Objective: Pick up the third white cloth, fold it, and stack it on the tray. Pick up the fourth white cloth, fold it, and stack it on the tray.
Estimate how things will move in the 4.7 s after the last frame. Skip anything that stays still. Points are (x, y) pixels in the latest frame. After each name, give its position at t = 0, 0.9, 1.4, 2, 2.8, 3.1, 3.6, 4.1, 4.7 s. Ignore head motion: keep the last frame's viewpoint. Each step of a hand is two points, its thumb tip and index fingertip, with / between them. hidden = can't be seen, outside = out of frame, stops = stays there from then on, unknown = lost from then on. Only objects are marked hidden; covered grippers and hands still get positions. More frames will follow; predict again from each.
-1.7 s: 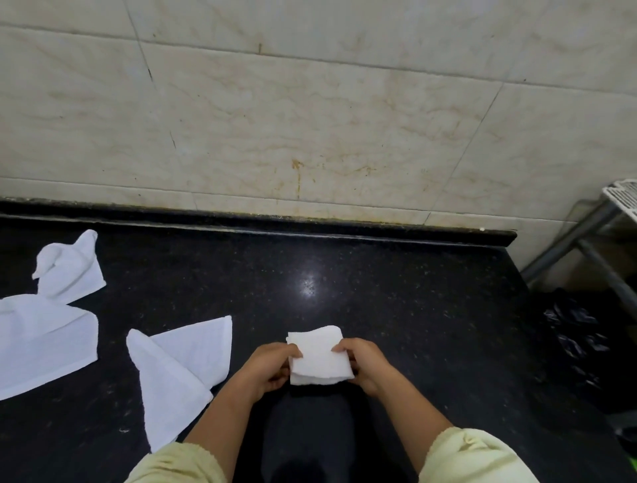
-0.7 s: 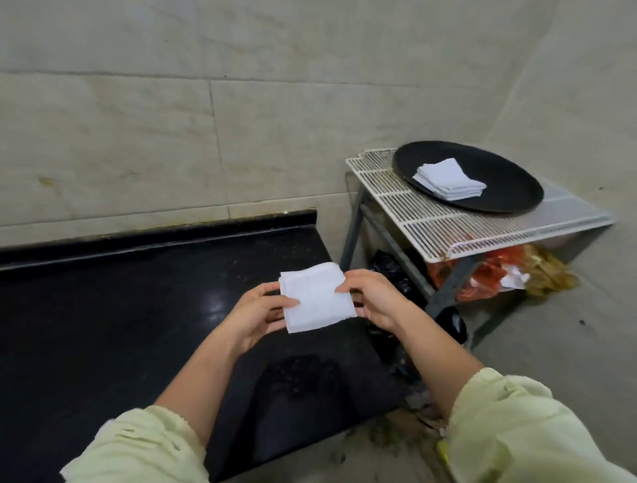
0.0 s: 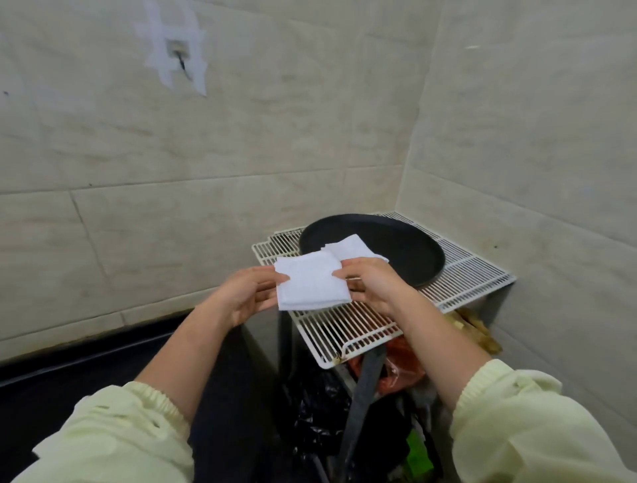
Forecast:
white cloth: (312, 281) (359, 239) (360, 243) (368, 244) hidden hidden hidden hidden hidden
left hand: (288, 280)/(288, 269) (345, 245)/(320, 233) (345, 254)/(316, 237) (246, 291)/(234, 284) outside outside outside outside outside
right hand: (334, 275)/(332, 267) (373, 240)/(368, 241) (374, 246)/(372, 242) (275, 271)/(268, 263) outside outside outside outside outside

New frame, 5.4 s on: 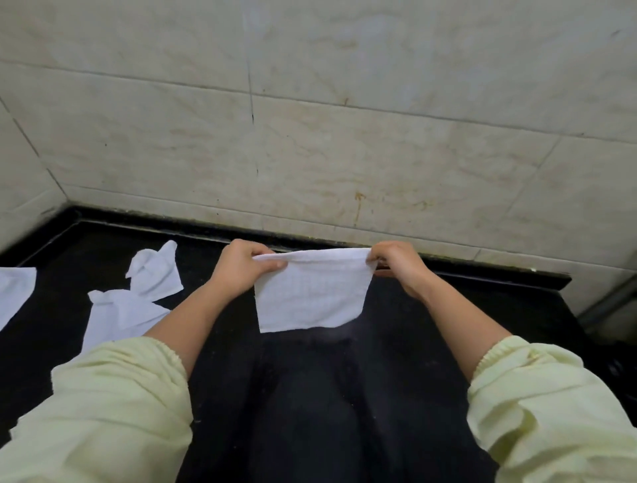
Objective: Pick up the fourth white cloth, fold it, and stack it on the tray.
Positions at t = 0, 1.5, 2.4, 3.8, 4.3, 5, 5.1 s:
white cloth: (313, 289) (321, 357) (321, 353) (297, 353) (292, 349) (294, 357) (294, 357)
left hand: (284, 263)/(281, 262) (279, 337)/(274, 349) (296, 367)/(278, 353) (280, 371)/(274, 356) (267, 360)/(270, 355) (267, 363)/(266, 355) (269, 358)/(261, 366)
right hand: (369, 257)/(370, 259) (364, 337)/(369, 348) (364, 360)/(371, 366) (298, 344)/(307, 337) (279, 364)/(281, 352) (331, 353)/(325, 353) (324, 358)/(322, 358)

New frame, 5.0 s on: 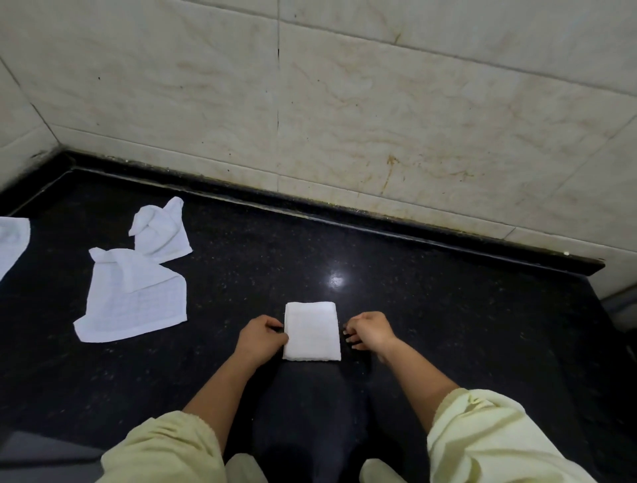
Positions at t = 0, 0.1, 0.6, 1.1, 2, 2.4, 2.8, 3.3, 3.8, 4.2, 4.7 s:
white cloth: (313, 332) (313, 332) (323, 336) (397, 358) outside outside outside outside outside outside outside
left hand: (284, 337)/(282, 328) (286, 332)/(278, 340) (303, 345)/(304, 343) (371, 365)/(387, 332) outside outside outside outside outside outside outside
right hand: (351, 330)/(345, 330) (344, 335)/(342, 335) (340, 343)/(337, 336) (418, 367)/(405, 357) outside outside outside outside outside outside outside

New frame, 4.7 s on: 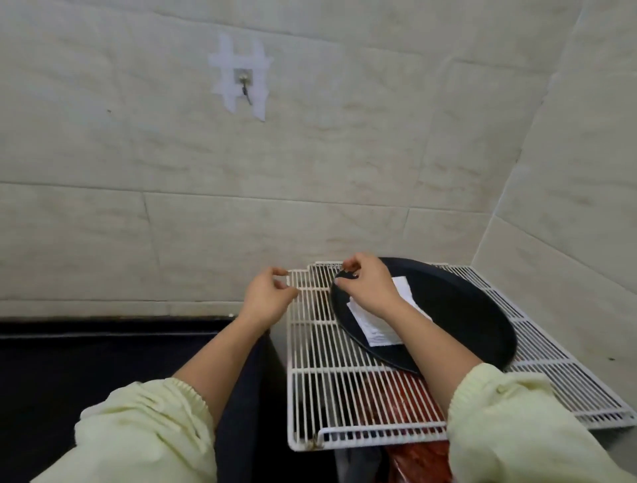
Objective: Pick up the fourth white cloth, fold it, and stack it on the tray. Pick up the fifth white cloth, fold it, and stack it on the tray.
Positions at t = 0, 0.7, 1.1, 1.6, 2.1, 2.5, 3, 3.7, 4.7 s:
left hand: (295, 289)/(289, 276) outside outside outside outside outside outside outside outside
right hand: (336, 278)/(343, 267) outside outside outside outside outside outside outside outside

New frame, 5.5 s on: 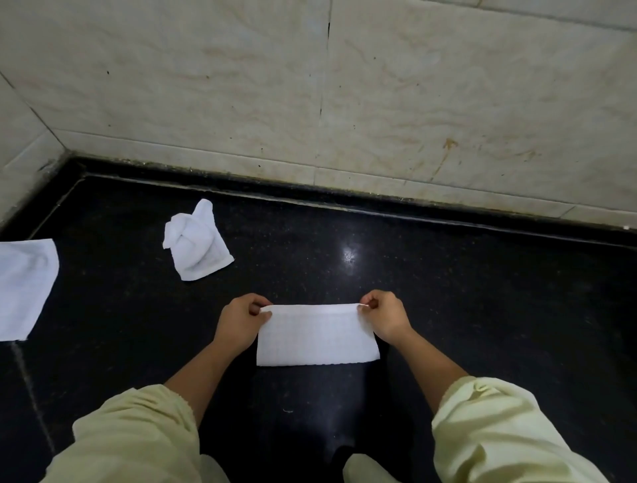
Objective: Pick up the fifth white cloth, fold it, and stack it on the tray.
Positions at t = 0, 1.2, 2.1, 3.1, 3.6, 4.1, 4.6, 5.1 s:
white cloth: (317, 335) (309, 334) (292, 336) (284, 335) (285, 338) (286, 334) (287, 334) (290, 340)
left hand: (268, 311)/(270, 304) (275, 358)/(260, 332) (275, 359)/(265, 327) (252, 327)/(261, 331) (252, 322)/(248, 346) (269, 338)/(268, 341) (267, 346)/(268, 348) (270, 337)/(270, 340)
right hand: (363, 305)/(361, 306) (359, 341)/(368, 344) (304, 323)/(314, 321) (273, 344)/(264, 343) (321, 331)/(323, 333) (300, 370)/(304, 348) (320, 359)/(321, 351) (306, 334)/(311, 338)

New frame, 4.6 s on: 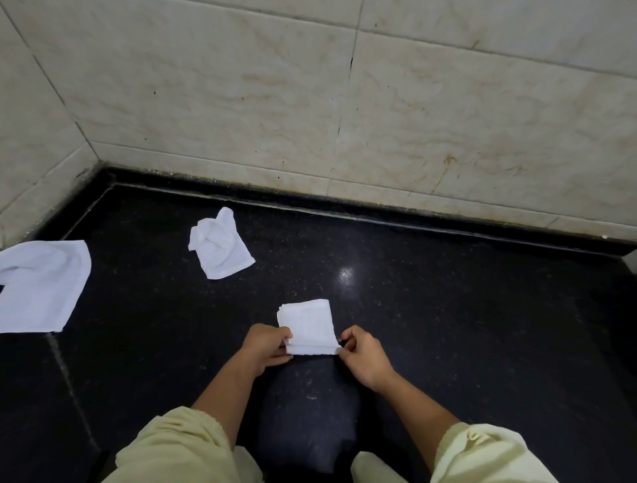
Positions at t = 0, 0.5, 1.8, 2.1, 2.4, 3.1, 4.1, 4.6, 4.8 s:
white cloth: (309, 327) (312, 332) outside outside outside outside outside outside outside
left hand: (291, 337)/(291, 339) (294, 328)/(294, 332) outside outside outside outside outside outside outside
right hand: (340, 350)/(340, 342) (326, 326)/(330, 331) outside outside outside outside outside outside outside

